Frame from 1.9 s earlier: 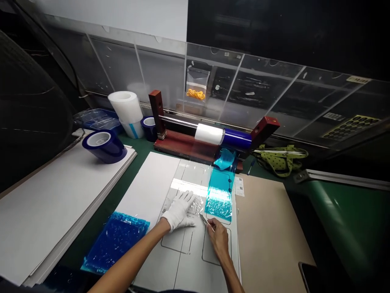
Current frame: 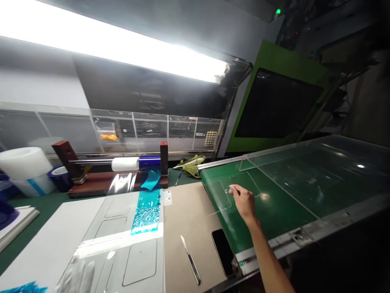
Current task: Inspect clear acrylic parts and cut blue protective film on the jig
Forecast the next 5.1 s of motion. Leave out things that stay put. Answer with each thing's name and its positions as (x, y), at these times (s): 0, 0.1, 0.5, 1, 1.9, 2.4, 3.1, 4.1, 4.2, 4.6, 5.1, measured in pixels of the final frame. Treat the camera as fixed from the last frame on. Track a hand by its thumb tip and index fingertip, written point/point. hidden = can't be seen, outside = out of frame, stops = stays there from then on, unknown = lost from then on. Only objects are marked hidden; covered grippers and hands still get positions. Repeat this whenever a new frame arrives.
clear acrylic panel: (218, 195) (196, 185) (122, 117) (72, 79) (13, 115) (15, 129) (58, 151) (112, 260) (111, 260) (110, 246) (105, 269)
clear acrylic panel: (247, 186) (229, 177) (206, 128) (194, 106) (159, 101) (152, 91) (171, 133) (166, 242) (166, 239) (168, 226) (172, 249)
clear plastic sprue: (231, 190) (213, 182) (158, 121) (123, 87) (83, 106) (63, 105) (110, 145) hidden hidden hidden hidden
right hand: (232, 187)/(228, 188) (216, 178)/(212, 178) (166, 128)/(165, 121) (133, 96)/(133, 86) (78, 122)/(60, 113) (55, 126)/(35, 113) (105, 159)/(96, 149) (144, 277)/(148, 211) (150, 270)/(155, 208) (144, 245)/(123, 203) (159, 264)/(154, 213)

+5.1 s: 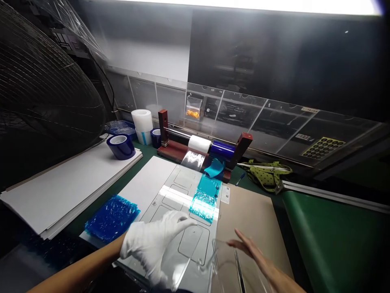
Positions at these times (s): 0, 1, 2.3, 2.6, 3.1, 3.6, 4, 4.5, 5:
metal craft knife: (239, 271) (244, 261) outside (263, 281) (255, 286) stops
clear acrylic panel: (188, 256) (196, 253) outside (214, 271) (202, 282) (184, 250) (166, 223) (164, 222) (167, 221)
clear acrylic panel: (236, 269) (226, 217) (226, 217) (226, 217) (226, 217) (226, 217) (226, 217) (226, 217) (222, 211)
left hand: (163, 282)/(197, 220) (197, 287)/(204, 218) outside/(256, 270) outside/(239, 237) (179, 239)/(214, 283) (145, 243)/(170, 266) (104, 275)/(135, 287) (103, 278)/(129, 282) (106, 263)/(135, 273)
right hand: outside/(242, 230) (245, 260)/(238, 262) outside (258, 289)/(259, 291) outside/(224, 256) (170, 262)/(182, 223) (162, 231)/(168, 208) (159, 231)/(167, 208) (208, 197)/(216, 196)

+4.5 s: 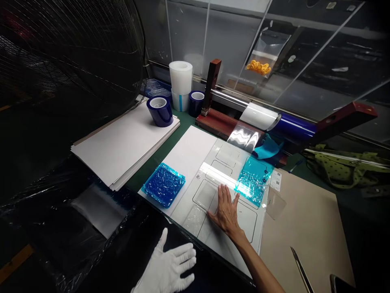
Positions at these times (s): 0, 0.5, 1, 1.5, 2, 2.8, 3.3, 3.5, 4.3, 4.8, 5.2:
metal craft knife: (302, 271) (302, 271) (302, 271) (302, 271) (302, 271) (302, 271) (302, 271) (302, 271) (308, 261) outside outside
clear acrylic panel: (275, 204) (270, 197) (257, 231) (276, 273) (286, 277) outside (265, 251) (267, 248) (263, 263) outside outside
clear plastic sprue: hidden (268, 188) (306, 256) outside outside outside hidden hidden hidden hidden hidden
left hand: (171, 239)/(191, 246) (174, 230)/(199, 242) outside/(239, 218) outside/(347, 287) outside outside (316, 292)/(293, 254) outside/(302, 257) outside/(312, 260) outside outside
right hand: (209, 205)/(219, 187) (263, 182)/(270, 182) (338, 272)/(317, 260) outside outside outside unknown

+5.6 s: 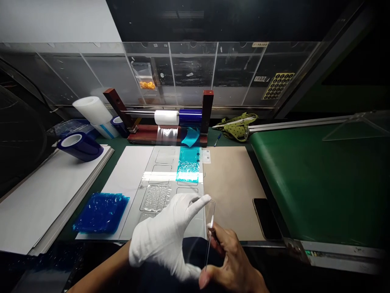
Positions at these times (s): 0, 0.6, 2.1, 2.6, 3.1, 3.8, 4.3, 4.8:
metal craft knife: (213, 234) (239, 207) (238, 216) stops
clear acrylic panel: (200, 233) (197, 217) (182, 212) (177, 181) (160, 173) stops
blue protective film strip: (189, 155) (189, 155) (189, 155) (189, 155) (189, 155) (189, 155) (189, 156) (188, 169)
blue film-covered acrylic piece: (188, 173) (188, 173) (188, 173) (188, 173) (188, 173) (188, 175) (188, 174) (184, 196)
left hand: (204, 281)/(211, 194) (200, 247)/(202, 186) unknown
right hand: (196, 290)/(208, 251) (232, 208)/(234, 214) (181, 226)/(185, 198) (169, 189)/(170, 166) (164, 179)/(162, 161) (194, 156)/(198, 158) (193, 155)/(197, 161) (189, 182)/(197, 174)

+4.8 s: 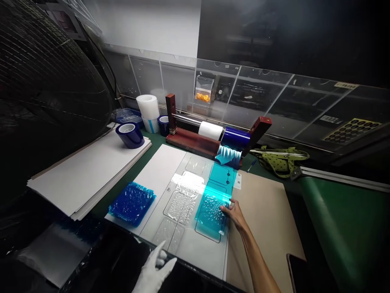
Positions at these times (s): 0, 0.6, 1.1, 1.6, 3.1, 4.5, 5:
metal craft knife: (262, 264) (262, 264) (258, 245) (187, 225) (239, 264) (210, 210) (191, 196)
blue protective film strip: (219, 189) (218, 201) (217, 202) (216, 199) stops
blue film-covered acrylic piece: (211, 216) (206, 253) stops
left hand: (172, 256)/(165, 243) (198, 269)/(192, 282) (198, 262)/(196, 284) (150, 230)/(160, 219) (172, 217)/(171, 218) (169, 197)/(174, 193) (168, 198)/(175, 192)
right hand: (222, 205)/(229, 198) (233, 255)/(236, 245) (261, 257)/(259, 255) (185, 227)/(182, 229) (237, 274)/(235, 270) (205, 203)/(202, 205) (187, 188)/(185, 192)

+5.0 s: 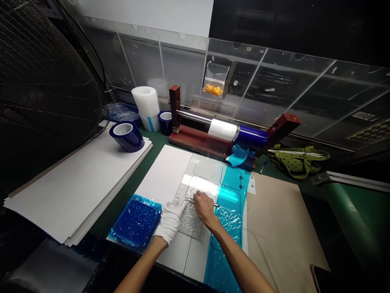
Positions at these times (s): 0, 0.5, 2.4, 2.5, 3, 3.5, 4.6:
metal craft knife: (201, 203) (236, 232) (262, 256) (262, 255) (270, 262) (228, 240) outside
clear acrylic panel: (190, 219) (190, 219) (225, 181) (225, 182) (230, 190) stops
right hand: (199, 198)/(197, 202) (231, 226)/(229, 228) (264, 258)/(258, 260) (264, 257)/(258, 259) (265, 255)/(260, 255) (223, 236)/(221, 241) outside

